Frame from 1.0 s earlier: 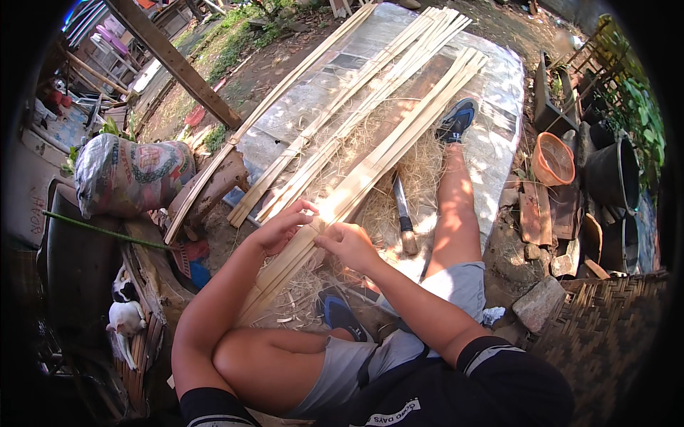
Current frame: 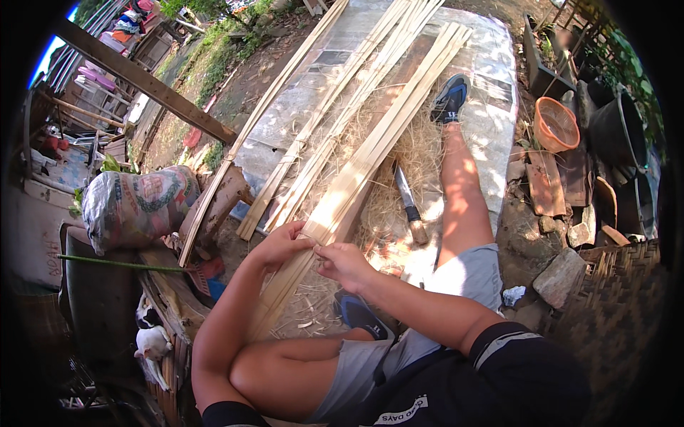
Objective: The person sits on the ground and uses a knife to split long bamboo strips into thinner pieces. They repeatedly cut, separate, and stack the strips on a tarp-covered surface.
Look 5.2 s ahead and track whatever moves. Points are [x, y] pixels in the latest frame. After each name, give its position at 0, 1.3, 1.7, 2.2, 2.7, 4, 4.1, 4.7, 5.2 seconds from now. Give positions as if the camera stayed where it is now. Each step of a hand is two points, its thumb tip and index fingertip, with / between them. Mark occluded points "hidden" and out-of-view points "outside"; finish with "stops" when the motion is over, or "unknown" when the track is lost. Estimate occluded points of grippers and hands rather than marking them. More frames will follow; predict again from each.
tied bundle of bamboo strips: [356, 176] [360, 165] [361, 168] [352, 153] [269, 95] [259, 142] [259, 144] [260, 158] [263, 156]
left hand: [313, 243]/[317, 229] [316, 229]/[308, 221] [323, 235]/[312, 227] [281, 324]/[260, 289] [253, 240]/[237, 230] [238, 222]/[222, 221] [239, 223]/[222, 222] [239, 234]/[218, 235] [242, 238]/[219, 238]
right hand: [317, 248]/[321, 254] [315, 238]/[328, 236] [358, 188]/[363, 189] [328, 171]/[328, 169] [290, 120]/[302, 104] [463, 232]/[462, 217] [471, 234]/[470, 219] [609, 214]/[612, 199] [521, 82]/[517, 66]

